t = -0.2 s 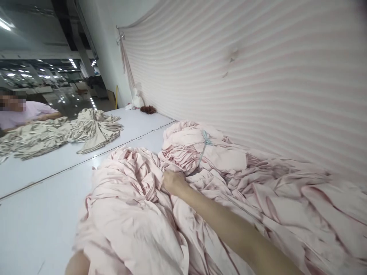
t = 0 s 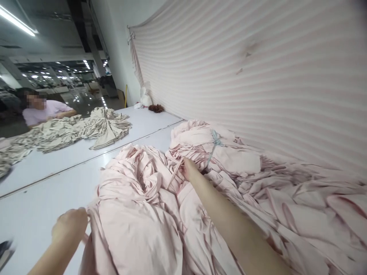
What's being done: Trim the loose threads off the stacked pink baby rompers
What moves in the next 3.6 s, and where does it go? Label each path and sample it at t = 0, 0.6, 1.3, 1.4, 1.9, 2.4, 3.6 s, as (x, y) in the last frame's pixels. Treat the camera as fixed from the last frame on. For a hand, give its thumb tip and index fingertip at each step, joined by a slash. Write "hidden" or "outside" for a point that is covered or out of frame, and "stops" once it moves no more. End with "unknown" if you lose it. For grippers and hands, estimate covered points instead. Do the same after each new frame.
bundle of pink rompers: (138, 208) (131, 200) (129, 191) (125, 191) (132, 198) (140, 196) (140, 196)
pink fabric tie strip: (175, 172) (149, 184) (145, 185) (148, 185) (146, 185) (142, 185) (150, 188)
left hand: (94, 203)/(90, 207) (155, 183)/(153, 185) unknown
right hand: (168, 160)/(170, 158) (141, 176)/(137, 179) (152, 191)/(152, 194) (154, 189)/(157, 191) (149, 185)/(153, 189) (155, 168)/(157, 169) (177, 160)/(176, 160)

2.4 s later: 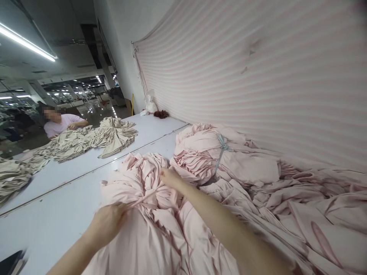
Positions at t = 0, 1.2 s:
pink fabric tie strip: (146, 196) (154, 200)
right hand: (157, 178)/(160, 179) (181, 169)/(180, 168)

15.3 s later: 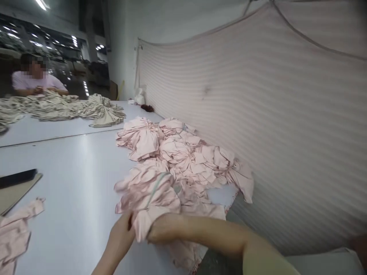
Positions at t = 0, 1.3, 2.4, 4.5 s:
light blue fabric tie strip: (154, 189) (200, 177) outside outside
pink baby romper: hidden hidden (142, 210) outside
left hand: (138, 218)/(141, 216) (170, 210)/(167, 205) (102, 265)/(103, 265) outside
right hand: (146, 228)/(154, 230) (215, 159)/(217, 171) (125, 192)/(125, 191) (103, 245)/(77, 241)

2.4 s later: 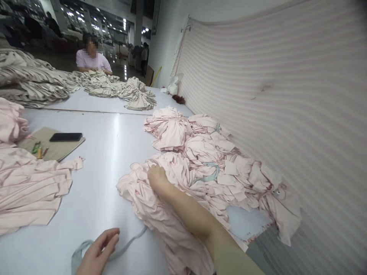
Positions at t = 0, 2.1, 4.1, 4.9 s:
pink baby romper: (158, 200) (92, 272) (76, 214) (76, 214)
pink baby romper: hidden hidden (215, 220) (187, 214)
left hand: (117, 236)/(117, 234) outside/(14, 252) (153, 260)/(162, 245) (170, 209)/(166, 207)
right hand: (146, 177)/(147, 177) (124, 226)/(105, 214) (247, 160)/(234, 158) (170, 235)/(151, 239)

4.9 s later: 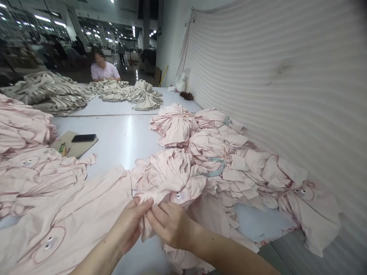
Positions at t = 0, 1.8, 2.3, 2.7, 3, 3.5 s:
pink baby romper: (172, 200) (75, 207) stops
pink baby romper: hidden (151, 195) (153, 209) (184, 195) (165, 198) (170, 214)
right hand: (153, 216)/(135, 218) (138, 173)/(139, 170) (158, 177)/(155, 176) (195, 134)/(190, 131) (174, 153)/(175, 156) (157, 213)/(146, 200)

